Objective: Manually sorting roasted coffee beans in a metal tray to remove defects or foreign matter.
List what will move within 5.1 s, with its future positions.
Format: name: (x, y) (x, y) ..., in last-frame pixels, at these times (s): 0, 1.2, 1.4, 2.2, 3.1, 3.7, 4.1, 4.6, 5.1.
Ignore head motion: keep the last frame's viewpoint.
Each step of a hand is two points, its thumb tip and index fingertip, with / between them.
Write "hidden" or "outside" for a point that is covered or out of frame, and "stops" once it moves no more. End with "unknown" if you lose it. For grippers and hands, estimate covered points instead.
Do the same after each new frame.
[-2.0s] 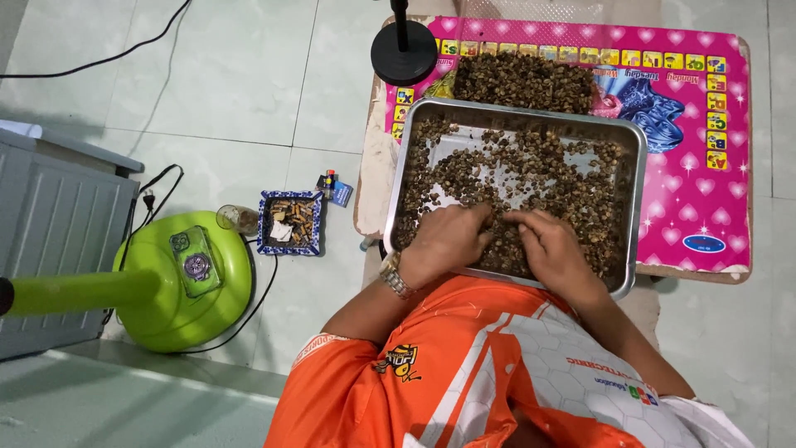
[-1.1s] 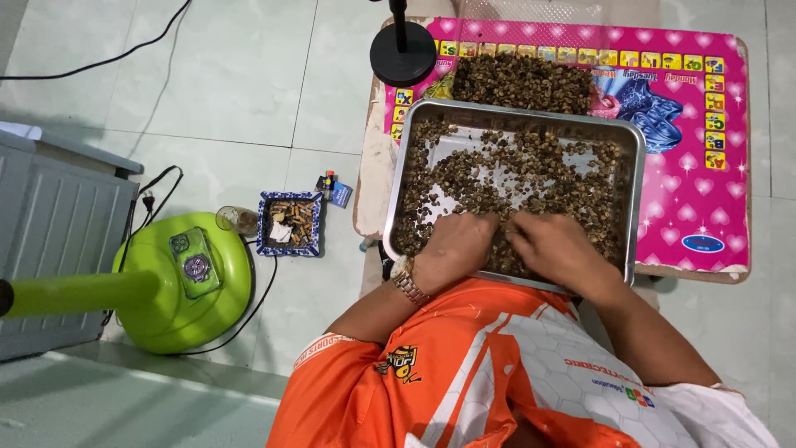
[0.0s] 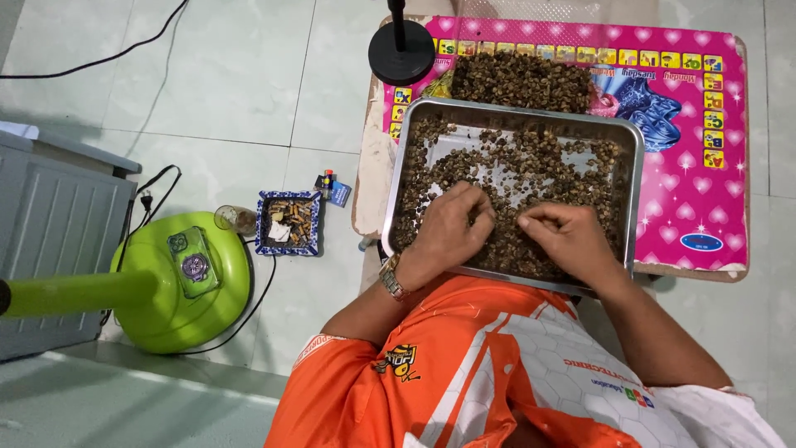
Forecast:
left hand: (487, 215)/(487, 214) (483, 242)/(484, 229) (477, 245)/(477, 234) (477, 236)/(479, 229) (484, 236)/(481, 228) (471, 233)/(472, 231) (478, 220)/(480, 216) (474, 247)/(471, 238) (477, 249)/(473, 244)
right hand: (525, 222)/(522, 224) (512, 235)/(510, 224) (511, 248)/(510, 237) (516, 220)/(517, 222) (509, 252)/(506, 243) (517, 229)/(516, 225) (516, 220)/(512, 218) (513, 243)/(510, 233) (518, 235)/(517, 231)

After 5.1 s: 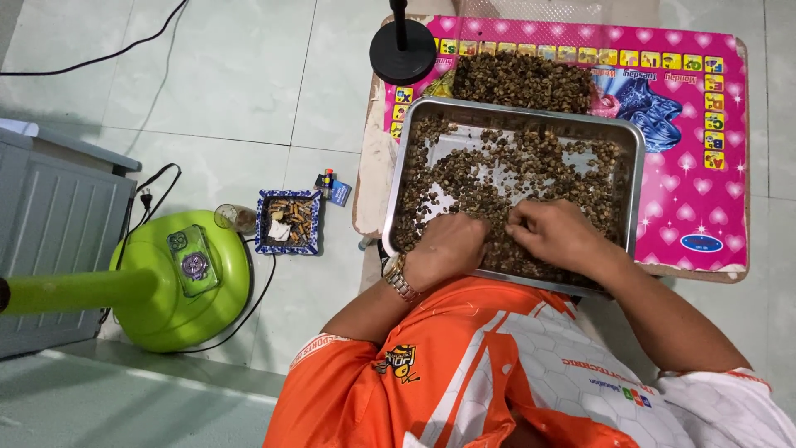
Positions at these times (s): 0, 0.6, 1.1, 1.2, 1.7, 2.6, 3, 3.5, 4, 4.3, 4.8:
left hand: (477, 248)/(473, 243) (485, 218)/(484, 210) (492, 219)/(495, 206) (495, 214)/(496, 199) (515, 205)/(519, 191) (476, 254)/(480, 230) (468, 229)/(482, 221) (481, 206)/(497, 198) (474, 233)/(477, 220) (472, 233)/(477, 225) (467, 217)/(473, 214)
right hand: (518, 235)/(517, 231) (519, 198)/(507, 208) (509, 209)/(508, 215) (510, 207)/(508, 213) (511, 176)/(502, 181) (516, 254)/(517, 224) (512, 247)/(510, 235) (515, 203)/(510, 199) (510, 228)/(508, 217) (511, 241)/(507, 229) (517, 202)/(519, 208)

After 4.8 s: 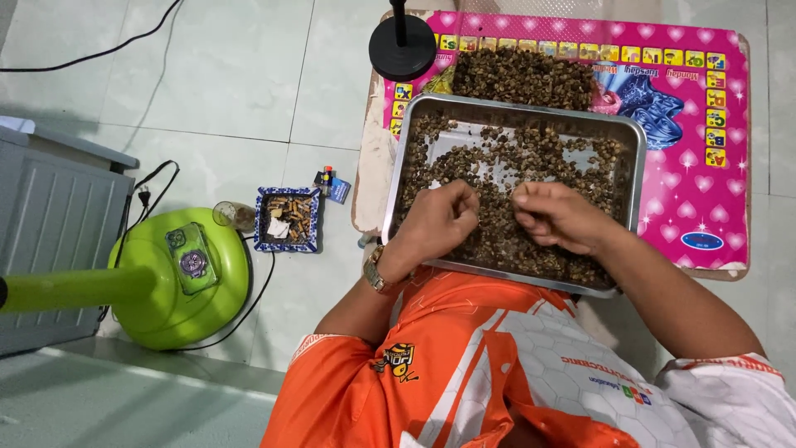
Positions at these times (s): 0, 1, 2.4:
left hand: (467, 216)/(473, 213) (471, 229)/(471, 223) (454, 170)/(463, 162)
right hand: (517, 201)/(519, 207) (528, 219)/(509, 198) (522, 227)/(523, 220)

